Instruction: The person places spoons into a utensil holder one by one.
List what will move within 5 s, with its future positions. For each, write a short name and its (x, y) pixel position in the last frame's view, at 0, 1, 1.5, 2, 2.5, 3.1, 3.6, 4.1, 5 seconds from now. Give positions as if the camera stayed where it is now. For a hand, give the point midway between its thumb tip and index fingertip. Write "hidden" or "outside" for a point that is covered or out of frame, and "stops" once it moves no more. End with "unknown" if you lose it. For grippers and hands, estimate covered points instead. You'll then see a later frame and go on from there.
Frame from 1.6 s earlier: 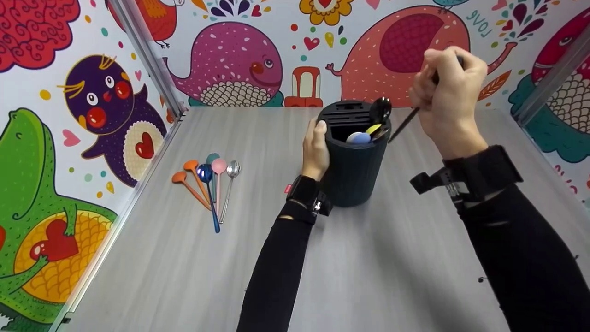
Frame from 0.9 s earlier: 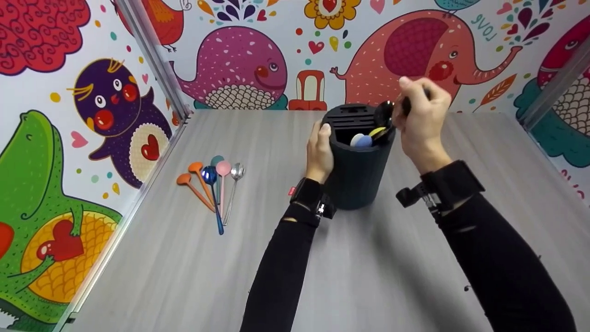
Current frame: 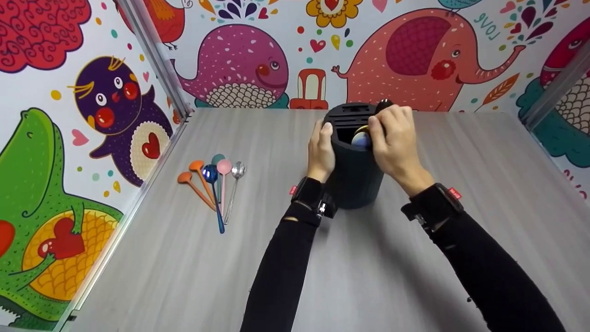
left hand: (331, 125) (330, 125) (331, 124) (330, 124) (331, 124) (332, 125) (308, 118) (266, 136) (258, 168)
right hand: (372, 126) (409, 114) (386, 118) (386, 120) (391, 128) stops

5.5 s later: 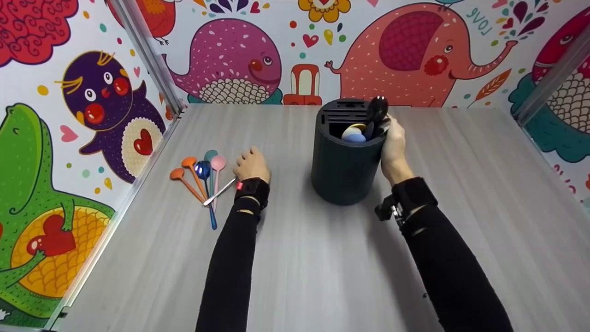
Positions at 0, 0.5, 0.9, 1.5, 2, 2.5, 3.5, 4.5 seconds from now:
silver spoon: (228, 185) (239, 202) (289, 147) (297, 116) (307, 86) (321, 94) (335, 93) hidden
left hand: (256, 163) (272, 164) (294, 157) (307, 122) (319, 90) (324, 53) (336, 89) (338, 110)

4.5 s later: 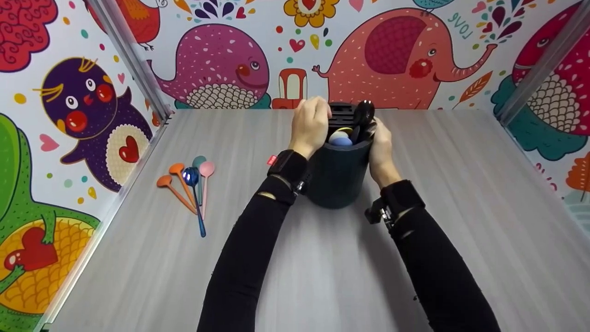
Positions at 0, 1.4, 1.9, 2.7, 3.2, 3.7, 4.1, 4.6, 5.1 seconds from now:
left hand: (325, 114) (305, 102) (259, 97) (193, 121) (196, 152) (200, 173) stops

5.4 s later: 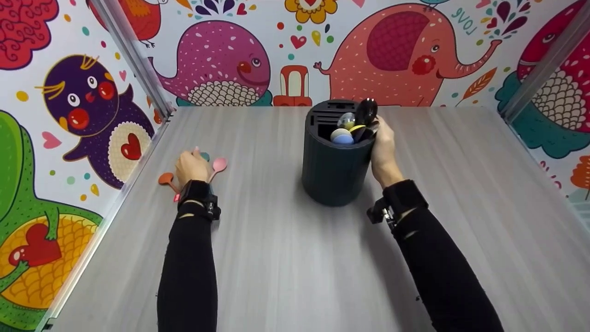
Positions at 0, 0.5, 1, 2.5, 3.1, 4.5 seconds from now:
shiny blue spoon: hidden (197, 144) (216, 122) (284, 91) (310, 109) hidden
left hand: (196, 156) (205, 143) (221, 128) (271, 43) (304, 65) (330, 106)

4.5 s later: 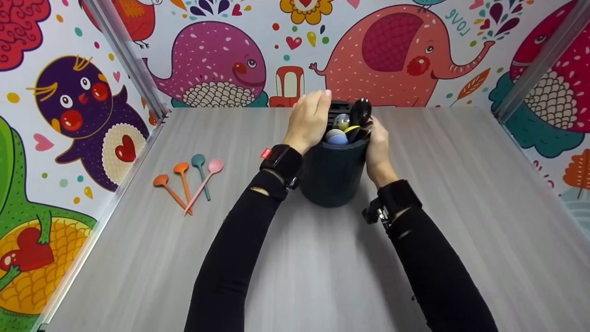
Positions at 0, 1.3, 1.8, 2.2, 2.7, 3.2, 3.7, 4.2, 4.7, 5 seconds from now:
left hand: (325, 107) (336, 105) (336, 106) (329, 102) (291, 95) (266, 93) (233, 110) (233, 146) (234, 166) (232, 169)

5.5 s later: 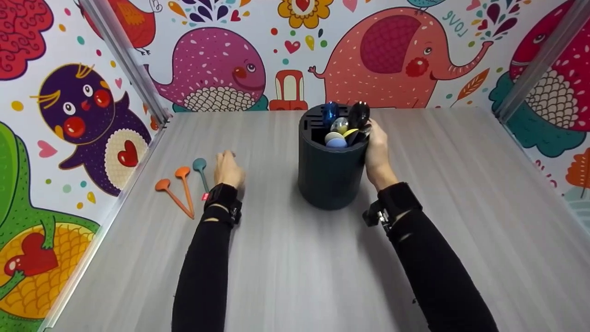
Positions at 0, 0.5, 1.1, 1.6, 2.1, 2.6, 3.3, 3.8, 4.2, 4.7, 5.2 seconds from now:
pink spoon: (232, 155) (239, 152) hidden hidden (265, 156) (267, 132) (283, 104) (303, 118) (313, 132) hidden hidden
left hand: (235, 166) (244, 161) (250, 153) (259, 137) (267, 120) (267, 96) (268, 72) (292, 85) (305, 97) (316, 105) (323, 114)

